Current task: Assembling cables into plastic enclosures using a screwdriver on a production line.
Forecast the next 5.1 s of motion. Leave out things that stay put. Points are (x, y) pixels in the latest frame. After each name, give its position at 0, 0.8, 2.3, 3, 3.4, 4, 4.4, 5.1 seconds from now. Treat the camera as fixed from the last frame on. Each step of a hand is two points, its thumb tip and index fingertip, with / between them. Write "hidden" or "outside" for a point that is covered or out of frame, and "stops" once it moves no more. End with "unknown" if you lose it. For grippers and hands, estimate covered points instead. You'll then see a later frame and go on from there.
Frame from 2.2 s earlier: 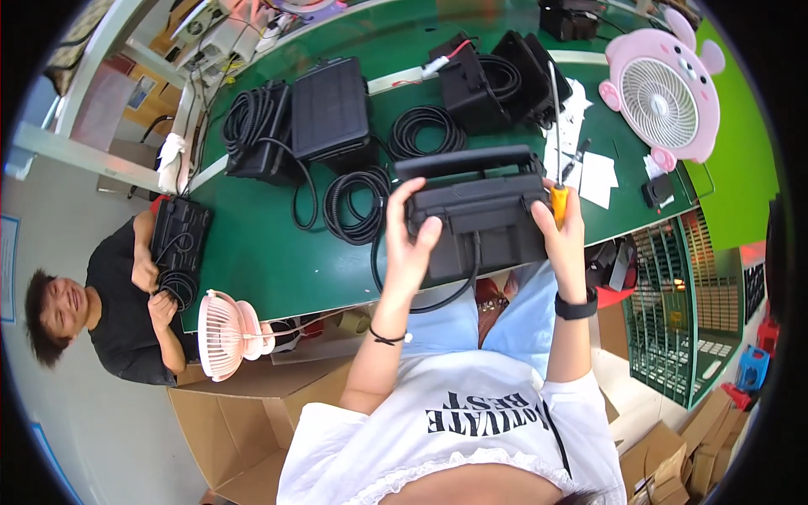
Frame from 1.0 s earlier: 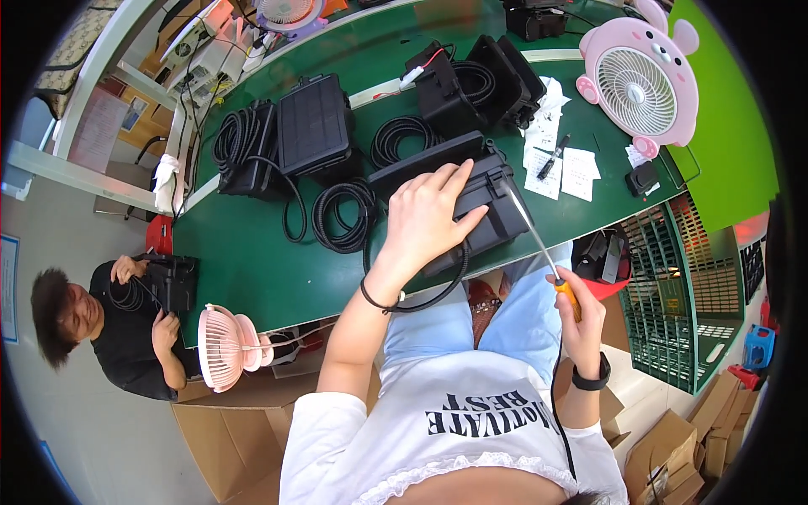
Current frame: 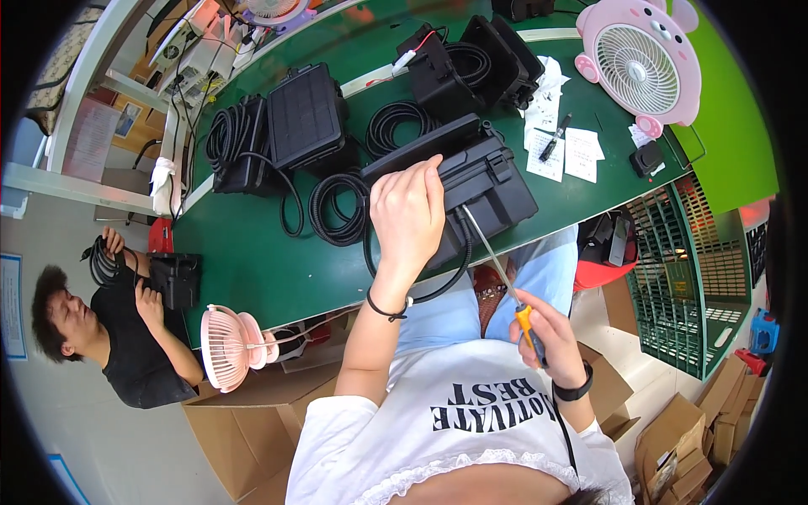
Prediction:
yellow-handled screwdriver: (509, 288) (503, 300) (586, 191) (587, 183) (601, 184) (604, 191) (602, 190) (591, 192)
black enclosure with solar panel lid: (458, 189) (455, 188) (483, 233) (480, 252) (489, 231) (504, 230) (502, 228) (485, 214)
black enclosure with solar panel lid: (308, 120) (308, 120) (308, 120) (308, 120) (308, 120) (311, 118) (249, 150) (210, 177)
black enclosure with coiled cable bundle: (241, 145) (241, 145) (241, 145) (241, 145) (241, 145) (241, 145) (193, 192) (174, 219)
coiled black cable: (341, 208) (341, 208) (341, 208) (341, 208) (341, 208) (341, 208) (296, 223) (254, 244)
left hand: (433, 169)/(436, 161) (425, 172)/(432, 164) (483, 287)/(481, 298) (477, 303)/(401, 250) (449, 281)/(413, 225) (347, 103)/(352, 104) (282, 128)/(288, 128) (296, 142)/(290, 138)
right hand: (531, 314)/(520, 288) (524, 322)/(505, 298) (560, 222)/(573, 193) (550, 216)/(569, 197) (556, 203)/(578, 192) (559, 207)/(582, 198) (558, 208)/(582, 199) (548, 205)/(568, 192)

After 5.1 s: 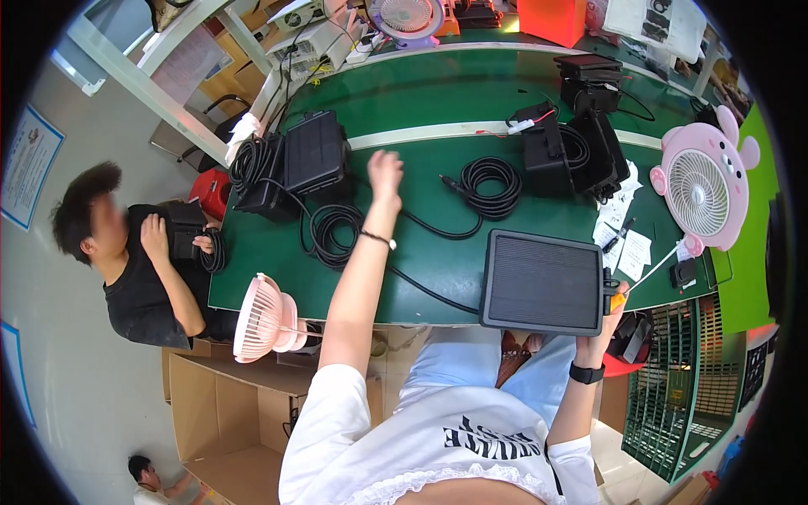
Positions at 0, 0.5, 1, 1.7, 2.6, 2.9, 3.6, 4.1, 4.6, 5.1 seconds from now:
yellow-handled screwdriver: (633, 288) (636, 286) (633, 273) (611, 253) (601, 249) (597, 248) (586, 251) (587, 255) (589, 273) (589, 280)
black enclosure with solar panel lid: (544, 283) (555, 270) (547, 266) (443, 184) (339, 138) stops
black enclosure with solar panel lid: (588, 82) (588, 82) (588, 82) (588, 82) (588, 82) (588, 82) (588, 82) (588, 82) (588, 82) (577, 51)
coiled black cable: (489, 187) (464, 174) (378, 163) (378, 163) hidden hidden hidden hidden hidden hidden
left hand: (389, 156)/(382, 150) (473, 204)/(486, 176) (477, 320)/(491, 201) (464, 238)/(357, 206) (389, 151)/(311, 172) (378, 150)/(323, 155) (417, 162)/(382, 151) (543, 148)/(542, 133) (528, 92)/(525, 68) (542, 88)/(528, 55)
right hand: (595, 290)/(613, 284) (604, 289)/(622, 280) (599, 282)/(617, 270) (582, 258)/(591, 258) (575, 259)/(581, 254) (573, 260)/(580, 253) (565, 264)/(571, 255) (567, 266)/(573, 257) (565, 280)/(573, 273) (563, 285)/(570, 279)

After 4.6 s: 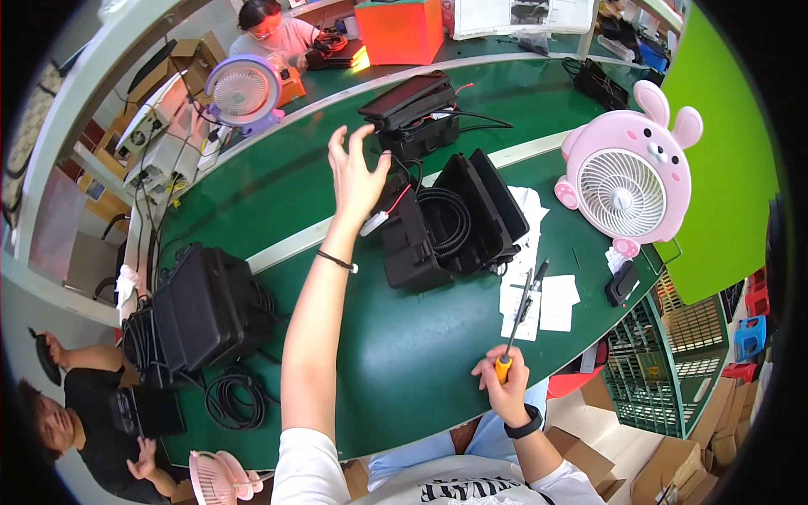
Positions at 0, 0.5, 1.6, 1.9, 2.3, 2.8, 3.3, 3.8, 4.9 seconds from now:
yellow-handled screwdriver: (510, 345) (512, 350) (505, 330) (506, 325) (518, 325) (571, 338) (511, 380) (501, 381) (496, 380)
black enclosure with solar panel lid: (412, 115) (415, 110) (300, 170) (252, 220) outside (360, 466) (382, 449) (371, 448) (388, 397)
coiled black cable: hidden hidden hidden hidden hidden hidden hidden (402, 407) (305, 409)
left hand: (384, 157)/(373, 128) (404, 138)/(378, 104) (323, 184)/(275, 177) (318, 225)/(262, 218) (324, 448)/(220, 477) (370, 463)/(315, 421) (366, 465)/(331, 407) (321, 391)/(282, 353) (303, 453)/(305, 456)
right hand: (484, 361)/(491, 352) (483, 367)/(490, 358) (485, 348)/(488, 339) (486, 342)/(489, 332) (492, 341)/(496, 327) (538, 357)/(544, 350) (460, 414)/(487, 378) (462, 409)/(477, 388) (463, 409)/(480, 390)

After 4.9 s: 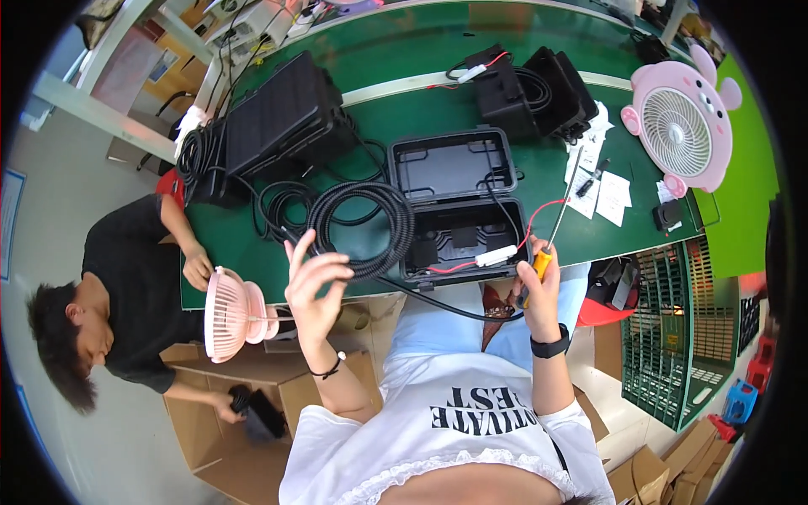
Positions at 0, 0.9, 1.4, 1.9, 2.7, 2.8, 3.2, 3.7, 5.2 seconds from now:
yellow-handled screwdriver: (552, 240) (561, 248) (562, 248) (563, 249) (565, 162) (567, 162) (569, 158) (582, 158) (582, 185)
black enclosure with solar panel lid: (460, 206) (456, 207) (455, 207) (453, 209) (478, 248) (480, 246) (480, 243) (479, 235) (477, 220)
coiled black cable: (360, 230) (361, 261) stops
left hand: (344, 275)/(348, 274) (441, 295)/(450, 277) (443, 278)/(426, 255) (458, 285)/(450, 261) (452, 311)/(462, 301) (453, 310)/(466, 295) (506, 321)/(541, 300) (488, 313)/(509, 289) (470, 263)/(437, 234)
right hand: (517, 263)/(533, 250) (516, 265)/(538, 257) (515, 267)/(537, 263) (516, 271)/(541, 261) (536, 195)/(552, 184) (539, 192)/(554, 184) (544, 183)/(555, 181) (553, 178)/(566, 176) (542, 213)/(559, 208)

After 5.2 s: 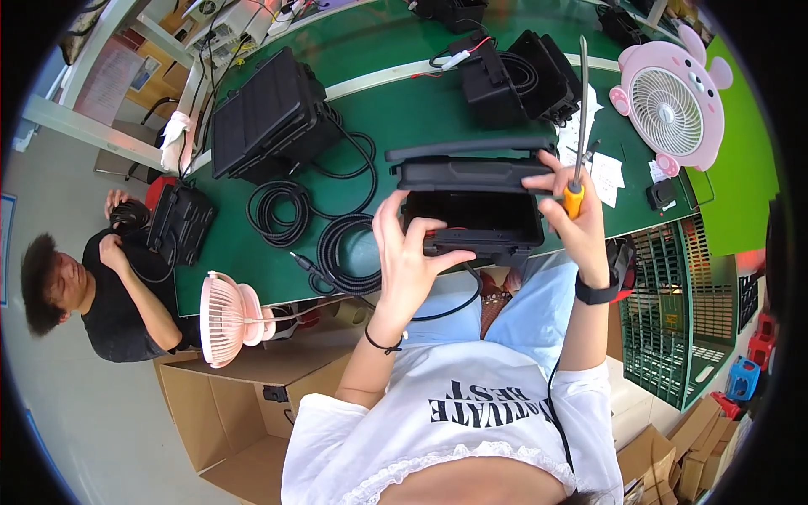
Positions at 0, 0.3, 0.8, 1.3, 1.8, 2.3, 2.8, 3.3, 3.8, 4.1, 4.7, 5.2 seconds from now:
yellow-handled screwdriver: (578, 167) (577, 181) (565, 200) (564, 188) (582, 216) (594, 213) (589, 213) (604, 221) (550, 224) (499, 218) (523, 181) (562, 234)
black enclosure with solar panel lid: (472, 206) (473, 199) (472, 198) (470, 195) (471, 194) (470, 205) (469, 209) (473, 208) (474, 204) (475, 198) (468, 179) (451, 172)
left hand: (466, 249)/(432, 222) (451, 243)/(400, 216) (449, 244)/(424, 235) (431, 222)/(421, 215) (423, 218)/(392, 177) (418, 236)/(388, 191) (414, 238)/(386, 192) (424, 239)/(391, 193) (428, 223)/(416, 203) (429, 211)/(443, 198) (467, 215)/(451, 166) (466, 170)/(440, 104)
right hand: (539, 196)/(556, 190) (536, 207)/(553, 207) (531, 220)/(544, 223) (532, 206)/(543, 212) (548, 229)/(554, 232) (565, 232)/(568, 234) (564, 232)/(565, 234) (550, 245)/(574, 240) (533, 225)/(551, 230) (528, 225)/(529, 218) (523, 208)/(537, 204) (551, 256)/(554, 244)

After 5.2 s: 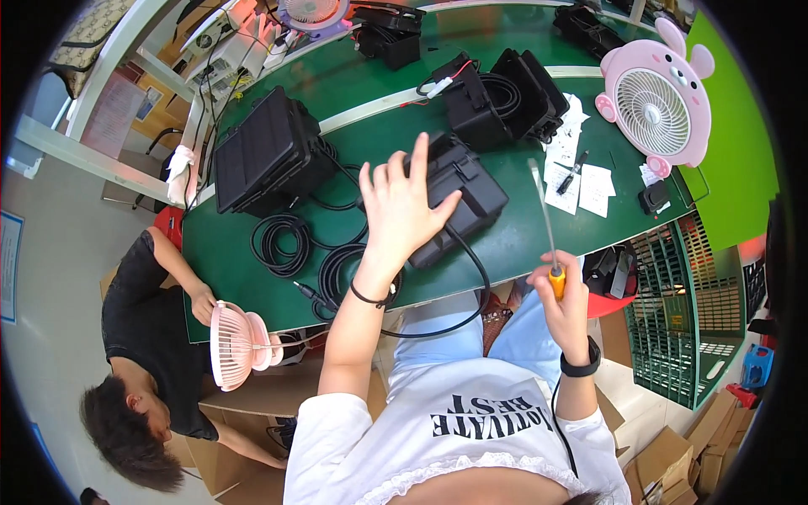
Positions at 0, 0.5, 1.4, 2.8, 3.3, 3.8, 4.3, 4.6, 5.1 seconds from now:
yellow-handled screwdriver: (552, 250) (495, 262) (479, 274) (584, 217) (590, 226) (585, 224) (555, 191) (537, 191) (536, 197)
black enclosure with solar panel lid: (439, 199) (429, 195) (426, 195) (462, 255) (471, 254) (473, 250) (448, 238) (392, 194) (293, 177)
coiled black cable: (352, 278) (352, 278) (352, 278) (352, 278) (361, 276) (420, 273) (420, 248) (324, 196) hidden
left hand: (454, 196)/(424, 135) (390, 175)/(380, 150) (390, 176)/(372, 146) (449, 309)/(454, 325) (396, 310)/(381, 280) (420, 328)/(426, 315) (422, 282)/(435, 273) (347, 214)/(319, 203) (251, 186)/(219, 168)
right hand: (541, 273)/(544, 261) (513, 290)/(509, 263) (497, 305)/(492, 277) (544, 238)/(563, 221) (552, 240)/(569, 227) (549, 237)/(566, 224) (521, 205)/(537, 191) (514, 211)/(525, 197) (512, 214)/(522, 201)

